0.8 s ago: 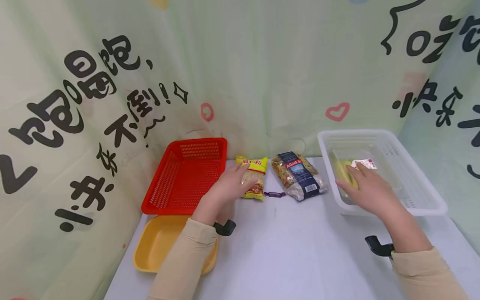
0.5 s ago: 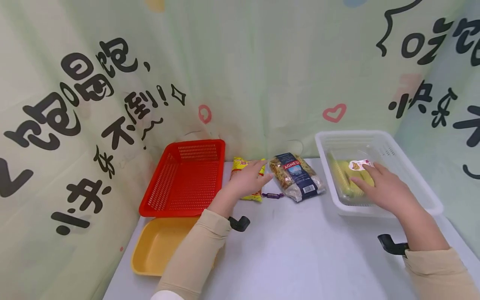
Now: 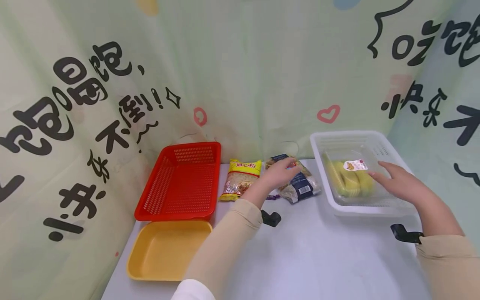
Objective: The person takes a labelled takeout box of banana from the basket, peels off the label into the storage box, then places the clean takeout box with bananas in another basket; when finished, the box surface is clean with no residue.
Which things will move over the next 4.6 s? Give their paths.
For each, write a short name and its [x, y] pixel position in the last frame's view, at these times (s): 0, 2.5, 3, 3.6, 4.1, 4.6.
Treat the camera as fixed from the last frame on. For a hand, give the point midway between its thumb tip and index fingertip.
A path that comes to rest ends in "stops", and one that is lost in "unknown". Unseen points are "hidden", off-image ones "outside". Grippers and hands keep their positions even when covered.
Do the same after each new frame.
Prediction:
clear plastic takeout box of bananas: [351, 173] [361, 167] [355, 157] [336, 156] [317, 166] [299, 174]
white banana label sticker: [355, 165] [364, 158] [357, 147] [336, 147] [317, 156] [299, 165]
left hand: [305, 164] [358, 165] [334, 154] [318, 157] [297, 165] [279, 171]

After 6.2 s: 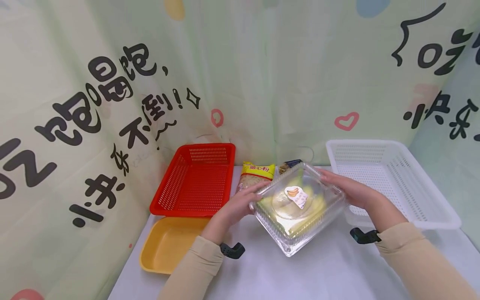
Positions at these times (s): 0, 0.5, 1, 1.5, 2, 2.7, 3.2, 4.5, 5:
clear plastic takeout box of bananas: [297, 208] [296, 204] [291, 203] [289, 211] [289, 222] [288, 228] stops
white banana label sticker: [296, 197] [294, 194] [290, 194] [287, 203] [286, 214] [284, 218] stops
left hand: [272, 188] [262, 177] [258, 182] [258, 194] [260, 204] stops
right hand: [322, 173] [325, 174] [330, 182] [327, 193] [324, 202] [321, 208] [321, 207] [293, 218] [290, 222]

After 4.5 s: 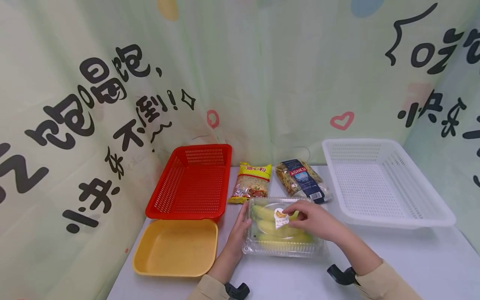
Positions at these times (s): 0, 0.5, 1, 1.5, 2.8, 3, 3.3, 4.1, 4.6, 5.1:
white banana label sticker: [281, 217] [281, 217] [279, 216] [280, 214] [281, 212] [281, 212] [282, 211] [289, 205] [290, 199] [284, 198]
right hand: [291, 218] [288, 222] [290, 220] [290, 214] [292, 211] [293, 211] [293, 209] [297, 205] [300, 200] [293, 199]

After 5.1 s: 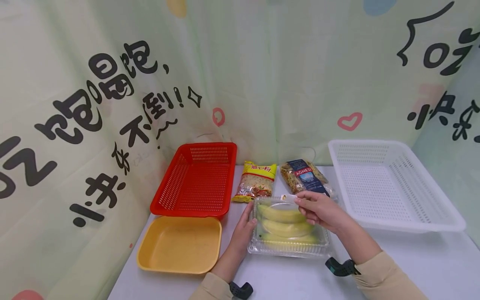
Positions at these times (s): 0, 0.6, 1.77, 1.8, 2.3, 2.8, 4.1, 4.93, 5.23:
white banana label sticker: [289, 198] [286, 202] [274, 204] [273, 204] [254, 204] [227, 212] [189, 237] [183, 238] [183, 238]
left hand: [260, 208] [260, 201] [272, 195] [271, 194] [252, 196] [228, 208] [183, 222] [163, 215] [164, 220]
right hand: [298, 200] [296, 202] [284, 202] [284, 202] [268, 202] [242, 210] [200, 232] [194, 233] [194, 233]

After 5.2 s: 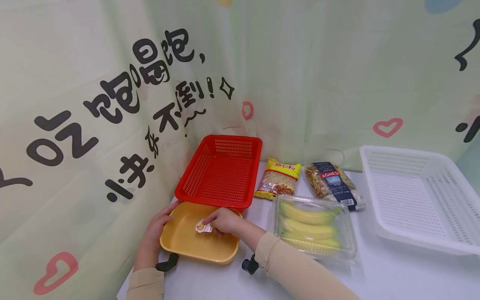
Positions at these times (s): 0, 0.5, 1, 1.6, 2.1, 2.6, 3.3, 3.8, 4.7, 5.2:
white banana label sticker: [204, 227] [206, 228] [207, 231] [209, 233] [210, 234] stops
yellow plastic storage box: [201, 234] [207, 235] stops
left hand: [185, 207] [191, 207] [193, 208] [193, 208] [193, 208] [193, 209] [187, 201] [229, 200] [281, 197] [284, 199]
right hand: [214, 224] [216, 225] [217, 228] [219, 230] [221, 233] [224, 232] [242, 217] [296, 203] [349, 203] [348, 206]

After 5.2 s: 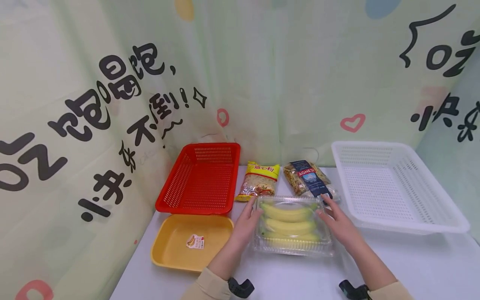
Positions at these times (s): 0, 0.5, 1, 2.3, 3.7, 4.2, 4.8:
clear plastic takeout box of bananas: [292, 225] [293, 226] [293, 226] [285, 198] [286, 198] [285, 200] [275, 184]
left hand: [263, 199] [263, 205] [264, 206] [253, 187] [260, 175] [260, 179] [249, 176]
right hand: [323, 200] [323, 203] [323, 203] [324, 185] [321, 179] [320, 178] [317, 176]

